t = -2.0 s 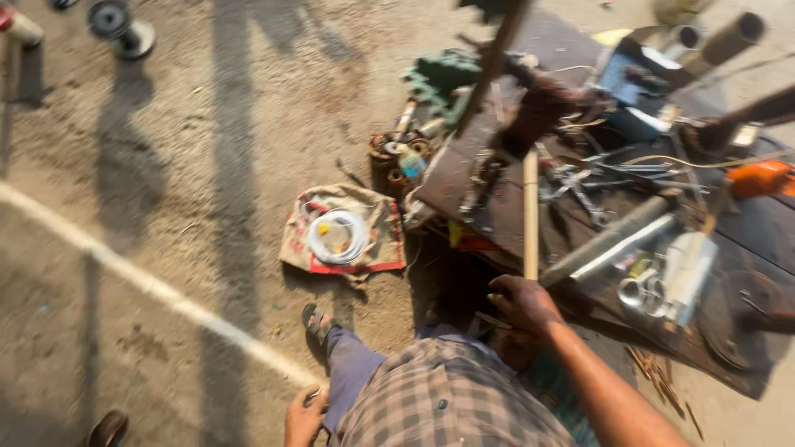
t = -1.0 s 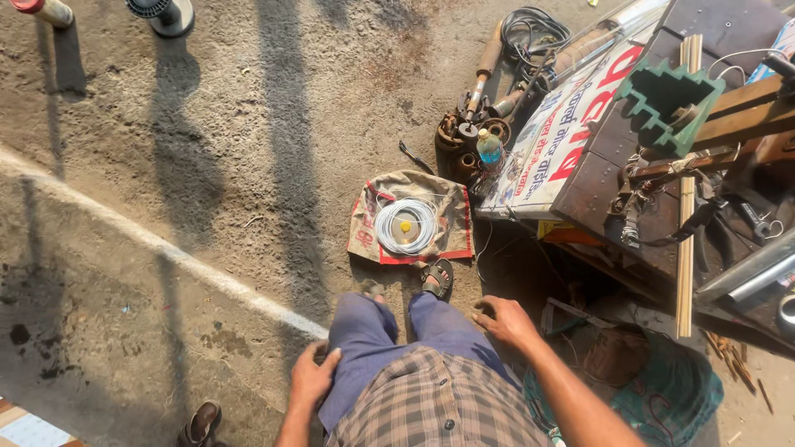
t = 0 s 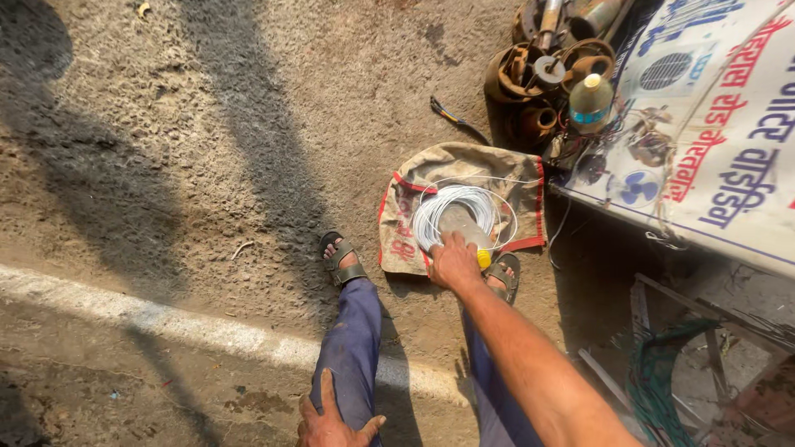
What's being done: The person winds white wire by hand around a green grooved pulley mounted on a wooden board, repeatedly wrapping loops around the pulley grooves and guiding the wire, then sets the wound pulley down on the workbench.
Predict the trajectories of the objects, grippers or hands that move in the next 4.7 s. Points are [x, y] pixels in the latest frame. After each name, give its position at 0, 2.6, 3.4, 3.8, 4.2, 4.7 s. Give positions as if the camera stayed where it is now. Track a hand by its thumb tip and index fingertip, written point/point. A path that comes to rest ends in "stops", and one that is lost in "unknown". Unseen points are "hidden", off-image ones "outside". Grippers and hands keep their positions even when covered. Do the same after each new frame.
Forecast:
white wire: [457, 220] hidden outside outside outside hidden
left hand: [379, 420]/[322, 369] outside unknown
right hand: [431, 260]/[435, 252] outside unknown

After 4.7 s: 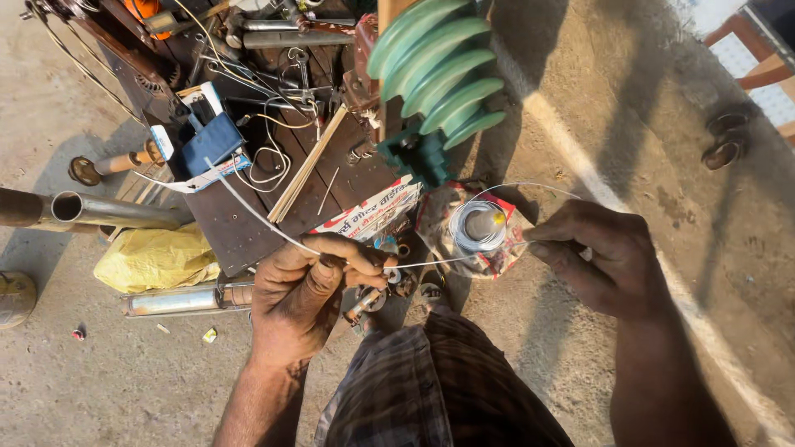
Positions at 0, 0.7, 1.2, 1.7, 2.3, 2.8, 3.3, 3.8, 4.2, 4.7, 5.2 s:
white wire: [447, 260] [435, 245] [469, 201] [409, 132] [411, 161] [425, 156] [401, 105] [467, 96] [469, 85] [464, 89] [482, 146]
green grooved pulley on wooden board: [432, 77] [432, 77] [432, 77] [432, 77] [450, 102] [447, 93] [463, 101] [496, 110] [490, 92] [492, 108] [488, 122]
left hand: [329, 265]/[358, 252] [337, 242]/[361, 229] [346, 188]/[361, 174] [300, 151]/[315, 140] [379, 138]/[393, 139] [395, 137]/[407, 138] [359, 84]/[372, 80] outside outside [467, 48]/[475, 45] [468, 16]/[475, 42]
right hand: [543, 251]/[536, 236] [518, 231]/[522, 216] [553, 199]/[566, 184] [505, 84]/[515, 70] [465, 138]/[475, 120] [420, 154]/[456, 109] [459, 133]/[480, 118] [485, 142]/[523, 126] [491, 135]/[527, 115] [494, 148]/[521, 135] [471, 163]/[509, 143]

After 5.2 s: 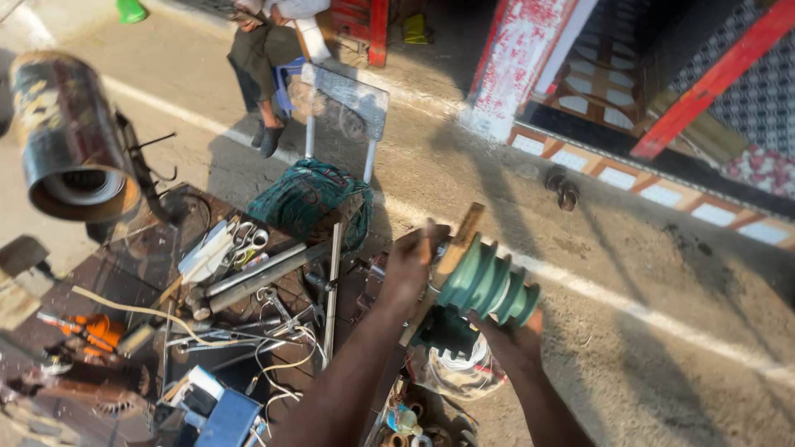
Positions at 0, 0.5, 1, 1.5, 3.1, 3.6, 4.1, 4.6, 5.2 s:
left hand: [431, 230]/[430, 236] [428, 267]/[432, 211] [433, 272]/[440, 235] [435, 265]/[437, 229] [439, 263]/[445, 228] [441, 267]/[441, 227] [437, 271]/[431, 226] [441, 269]/[437, 225] [442, 269]/[439, 227]
right hand: [472, 316]/[489, 288] [506, 300]/[502, 296] [434, 377]/[432, 384] [532, 273]/[535, 269] [562, 246]/[565, 259] [464, 408]/[471, 408] [434, 382]/[444, 399] [525, 262]/[528, 267] [535, 268]/[543, 267]

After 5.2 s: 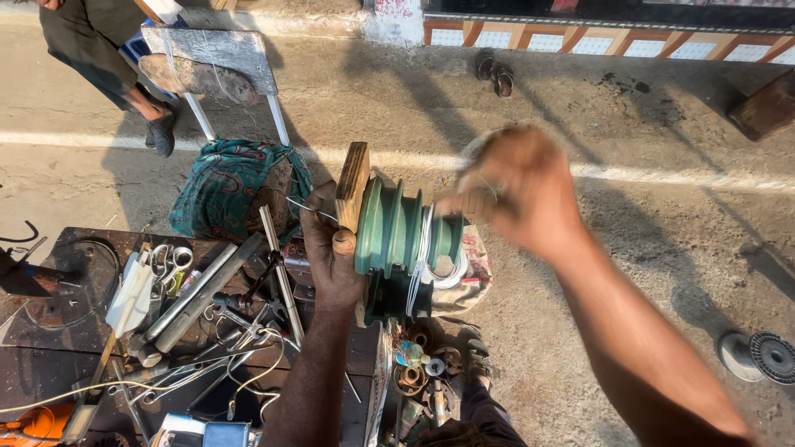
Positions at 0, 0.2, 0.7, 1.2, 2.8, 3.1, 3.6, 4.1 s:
right hand: [457, 192]/[465, 188] [420, 233]/[428, 237] [451, 185]/[464, 184] [425, 369]/[437, 365] [444, 186]/[449, 181] [406, 357]/[421, 367] [425, 252]/[431, 254] [453, 190]/[464, 190]

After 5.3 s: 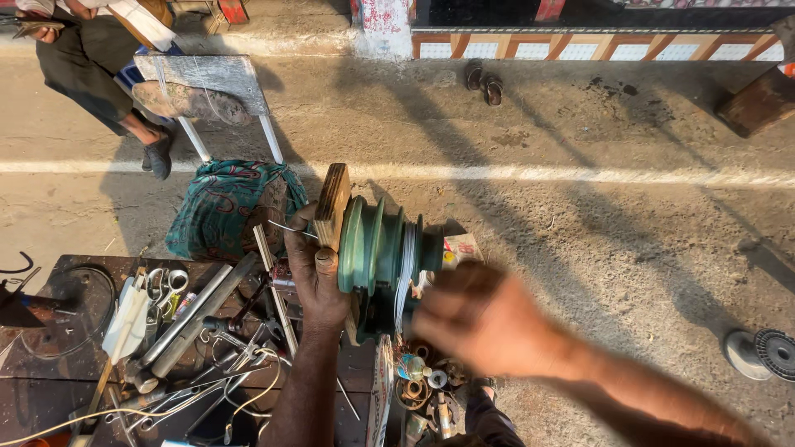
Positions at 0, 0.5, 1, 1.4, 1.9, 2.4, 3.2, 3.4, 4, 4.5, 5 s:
right hand: [432, 309]/[439, 311] [409, 369]/[423, 377] [417, 266]/[419, 265] [431, 323]/[450, 326] [402, 380]/[419, 386] [425, 310]/[427, 297] [403, 364]/[409, 364] [428, 348]/[440, 350] [406, 404]/[418, 402] [424, 304]/[422, 293] [433, 189]/[448, 184]

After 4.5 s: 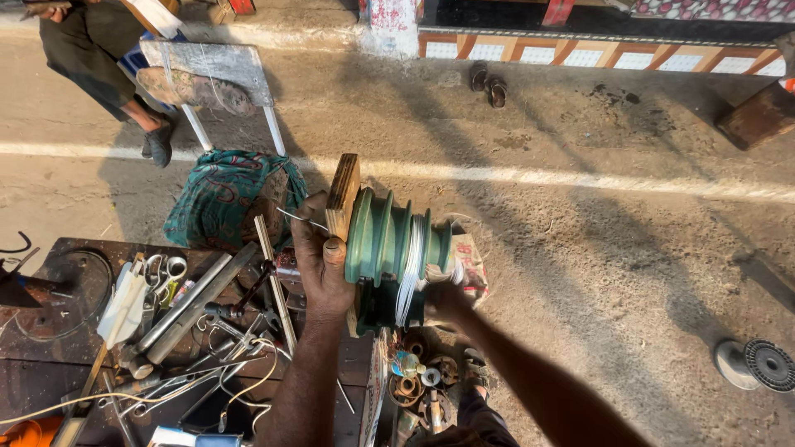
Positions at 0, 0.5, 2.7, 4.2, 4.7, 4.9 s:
right hand: [422, 300]/[421, 290] [438, 185]/[453, 181] [427, 238]/[434, 240] [410, 346]/[415, 357] [443, 203]/[446, 201] [410, 337]/[416, 334]

